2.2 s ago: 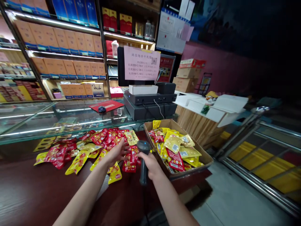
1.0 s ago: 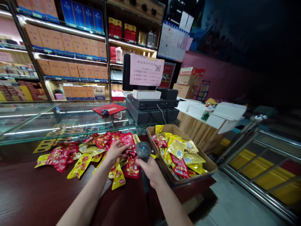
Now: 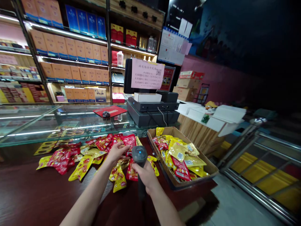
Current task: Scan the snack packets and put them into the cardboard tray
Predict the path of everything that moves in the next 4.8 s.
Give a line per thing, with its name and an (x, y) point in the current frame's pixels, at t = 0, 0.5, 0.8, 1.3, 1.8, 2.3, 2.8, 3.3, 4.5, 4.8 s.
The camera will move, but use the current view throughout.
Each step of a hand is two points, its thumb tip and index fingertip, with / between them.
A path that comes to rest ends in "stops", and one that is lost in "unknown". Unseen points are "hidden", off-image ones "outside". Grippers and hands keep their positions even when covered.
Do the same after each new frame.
black handheld barcode scanner: (140, 164) (162, 151) (186, 136) (184, 141) (148, 161) (147, 166) (143, 163) (139, 165) (149, 162) (167, 150)
red snack packet: (129, 141) (144, 144) (165, 128) (165, 140) (165, 140) (165, 140) (165, 140) (165, 140) (165, 140) hidden
red snack packet: (132, 171) (132, 171) (132, 171) (132, 171) (132, 171) (133, 166) (127, 158) (126, 155) (133, 155) (150, 142)
left hand: (131, 145)/(126, 146) (133, 135)/(139, 143) (156, 117)/(164, 127) (154, 122)/(155, 131) (126, 139)/(131, 147) (134, 156)/(136, 156) (130, 152)/(128, 145) (129, 150)/(127, 143) (125, 140)/(134, 145) (138, 126)/(152, 134)
right hand: (132, 164)/(133, 162) (156, 145)/(155, 143) (180, 129)/(179, 129) (179, 135)/(179, 136) (143, 155)/(143, 155) (141, 160)/(142, 158) (135, 160)/(136, 157) (131, 163)/(133, 166) (144, 157)/(144, 154) (162, 143)/(161, 141)

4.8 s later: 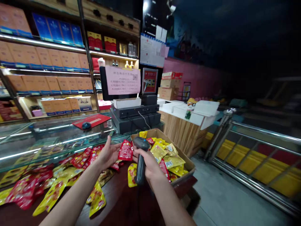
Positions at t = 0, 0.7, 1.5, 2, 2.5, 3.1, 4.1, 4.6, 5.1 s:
black handheld barcode scanner: (141, 157) (148, 157) (134, 176) (125, 176) (112, 179) (114, 176) (164, 133) (120, 175) (104, 170)
red snack packet: (126, 151) (142, 149) stops
small yellow snack packet: (133, 175) (133, 175) (133, 175) (115, 178) (104, 171) (103, 171) (153, 142) hidden hidden
small yellow snack packet: (97, 199) (97, 199) (97, 199) (97, 199) (97, 199) (97, 199) (97, 199) (97, 199) (90, 170)
left hand: (112, 136)/(129, 142) (120, 134)/(131, 141) (112, 160)/(123, 166) (114, 165)/(119, 168) (106, 166)/(105, 164) (105, 166)/(104, 164) (131, 120)/(137, 129) (90, 181)/(93, 184) (96, 175)/(95, 170)
right hand: (135, 150)/(136, 148) (142, 151)/(142, 148) (125, 173)/(125, 168) (116, 175)/(117, 171) (102, 178)/(105, 177) (105, 175)/(106, 175) (159, 128)/(159, 128) (113, 173)/(113, 171) (98, 171)/(98, 170)

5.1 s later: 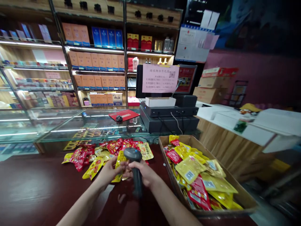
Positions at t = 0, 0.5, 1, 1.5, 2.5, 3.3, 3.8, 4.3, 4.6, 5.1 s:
black handheld barcode scanner: (135, 166) (138, 146) (121, 152) (118, 156) (124, 151) (188, 141) (178, 147) (148, 145) (135, 144) (134, 144)
small yellow snack packet: (121, 160) (122, 138) (110, 134) (114, 137) (114, 138) (176, 134) hidden hidden hidden hidden
left hand: (127, 168)/(125, 162) (123, 141)/(121, 138) (111, 137)/(109, 137) (113, 139)/(112, 138) (113, 139)/(113, 139) (166, 124)/(169, 128) (152, 129)/(156, 133) (121, 143)/(123, 147) (122, 148)/(122, 148) (125, 145)/(125, 144)
right hand: (130, 165)/(129, 164) (131, 145)/(132, 147) (116, 157)/(116, 154) (114, 161)/(114, 160) (116, 152)/(117, 149) (182, 133)/(181, 133) (172, 138)/(171, 139) unknown

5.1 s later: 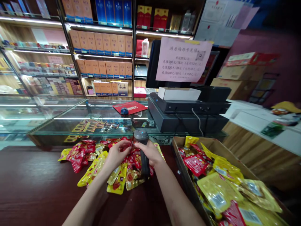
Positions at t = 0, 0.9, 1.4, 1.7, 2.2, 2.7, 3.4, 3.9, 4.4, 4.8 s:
black handheld barcode scanner: (143, 148) (125, 160) (124, 160) (123, 159) (125, 157) (139, 150) (289, 173) (182, 160) (150, 152) (134, 149)
red snack packet: (131, 147) (116, 134) (114, 133) (114, 133) (115, 133) (126, 140) (220, 156) (237, 171) stops
left hand: (131, 148)/(131, 145) (114, 137)/(113, 139) (111, 137)/(110, 137) (112, 137)/(111, 137) (113, 137)/(112, 138) (118, 135)/(126, 138) (225, 130)/(219, 137) (143, 133)/(146, 137) (105, 139)/(107, 140) (113, 147)/(112, 143)
right hand: (135, 144)/(136, 142) (117, 165)/(118, 168) (116, 165)/(118, 167) (117, 165)/(119, 167) (119, 161)/(119, 159) (132, 145)/(133, 143) (272, 156)/(260, 150) (173, 150)/(171, 148) unknown

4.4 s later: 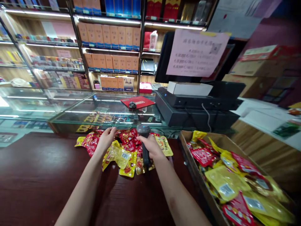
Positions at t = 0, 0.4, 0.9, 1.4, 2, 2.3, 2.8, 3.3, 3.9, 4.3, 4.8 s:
black handheld barcode scanner: (160, 142) (144, 139) (153, 134) (163, 130) (160, 131) (155, 133) (148, 139) (146, 140) (151, 137) (189, 141) (231, 143)
red snack packet: (123, 136) (123, 136) (138, 135) (149, 132) (141, 134) (140, 133) (132, 138) (131, 139) (137, 139) (169, 135) (203, 144)
left hand: (118, 128)/(118, 130) (124, 137)/(122, 134) (135, 138)/(132, 137) (145, 135)/(144, 132) (141, 133)/(144, 135) (141, 136)/(139, 132) (137, 140)/(136, 135) (135, 141)/(136, 135) (138, 135)/(139, 134) (165, 119)/(177, 128) (185, 114)/(188, 123)

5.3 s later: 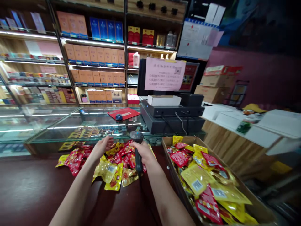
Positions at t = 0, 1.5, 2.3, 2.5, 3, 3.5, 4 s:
black handheld barcode scanner: (137, 146) (127, 150) (121, 155) (123, 153) (133, 147) (181, 152) (202, 164)
red snack packet: hidden (111, 138) (110, 138) (110, 139) (120, 143) (168, 147) (191, 171)
left hand: (111, 135)/(115, 138) (113, 140)/(112, 139) (112, 140)/(112, 140) (112, 140)/(112, 140) (109, 133)/(121, 140) (151, 129)/(165, 140) (161, 137)/(163, 145)
right hand: (132, 143)/(133, 143) (121, 154)/(122, 153) (115, 160)/(117, 161) (117, 157)/(118, 156) (126, 145)/(127, 142) (173, 145)/(171, 142) (193, 155)/(189, 152)

